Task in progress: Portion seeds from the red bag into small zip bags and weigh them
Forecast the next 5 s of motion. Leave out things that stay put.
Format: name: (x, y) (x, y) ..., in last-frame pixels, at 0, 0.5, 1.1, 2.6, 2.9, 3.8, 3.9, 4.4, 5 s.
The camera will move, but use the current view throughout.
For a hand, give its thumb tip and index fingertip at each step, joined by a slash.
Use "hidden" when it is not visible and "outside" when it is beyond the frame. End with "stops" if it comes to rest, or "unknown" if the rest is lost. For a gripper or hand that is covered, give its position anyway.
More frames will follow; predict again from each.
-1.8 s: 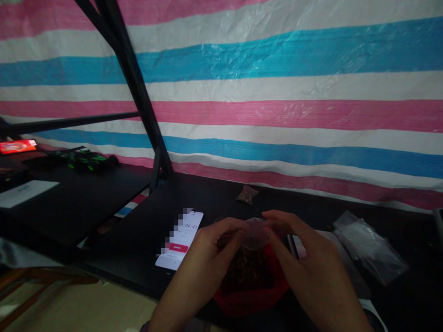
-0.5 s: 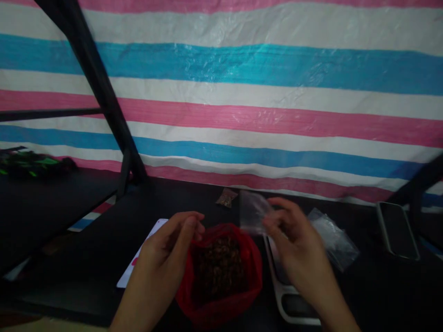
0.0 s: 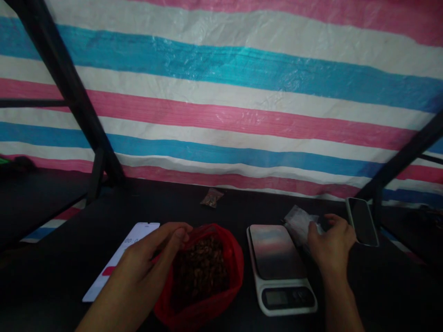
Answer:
empty clear zip bag: (315, 228) (303, 223) hidden hidden hidden hidden hidden hidden hidden
small clear zip bag for seeds: (212, 197) (212, 197) hidden (216, 252) (213, 234) (202, 237) (200, 238) (195, 241) (200, 241)
left hand: (189, 229)/(194, 231) (176, 229)/(183, 231) (152, 232)/(170, 235) (217, 242)/(212, 265) (212, 235)/(211, 249) (196, 239)/(207, 231) (194, 239)/(206, 231) (192, 238)/(209, 235) (192, 248)/(207, 235)
right hand: (308, 223)/(316, 217) (298, 216)/(298, 211) unknown

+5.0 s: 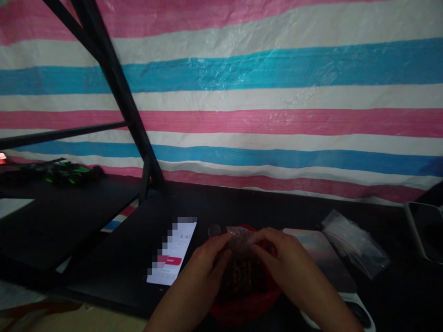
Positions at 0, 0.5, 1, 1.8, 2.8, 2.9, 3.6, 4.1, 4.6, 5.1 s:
small clear zip bag for seeds: (239, 240) (243, 237) (247, 235) (246, 237) (245, 232) (246, 232) (353, 218) hidden hidden hidden
red bag of seeds: (244, 282) (244, 282) (244, 282) (244, 282) (244, 282) (244, 282) (244, 282) (243, 269) (251, 261) (246, 259)
left hand: (231, 245)/(243, 234) (228, 242)/(241, 236) (233, 242)/(247, 237) (231, 239)/(239, 234) (233, 238)/(240, 230) (234, 238)/(241, 229) (221, 230)/(217, 222) (218, 254)/(220, 239) (224, 234)/(228, 227) (232, 267)/(232, 242)
right hand: (253, 246)/(246, 248) (253, 241)/(250, 248) (254, 239)/(251, 246) (259, 236)/(257, 245) (265, 228)/(262, 237) (266, 227)/(263, 228) (349, 213)/(365, 209) (302, 222)/(297, 219) (284, 231)/(274, 233) (262, 245)/(256, 245)

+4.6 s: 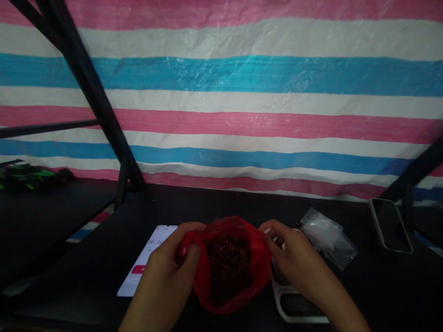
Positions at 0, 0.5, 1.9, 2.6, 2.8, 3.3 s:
red bag of seeds: (228, 264) (227, 262) (224, 250) stops
left hand: (201, 238)/(207, 230) (212, 272)/(214, 245) (207, 239)/(199, 219) (281, 307)/(288, 290) (284, 306)/(287, 280) (283, 308)/(289, 280)
right hand: (263, 232)/(253, 234) (243, 246)/(237, 247) (265, 226)/(260, 217) (329, 277)/(323, 260) (326, 294)/(323, 267) (322, 296)/(322, 272)

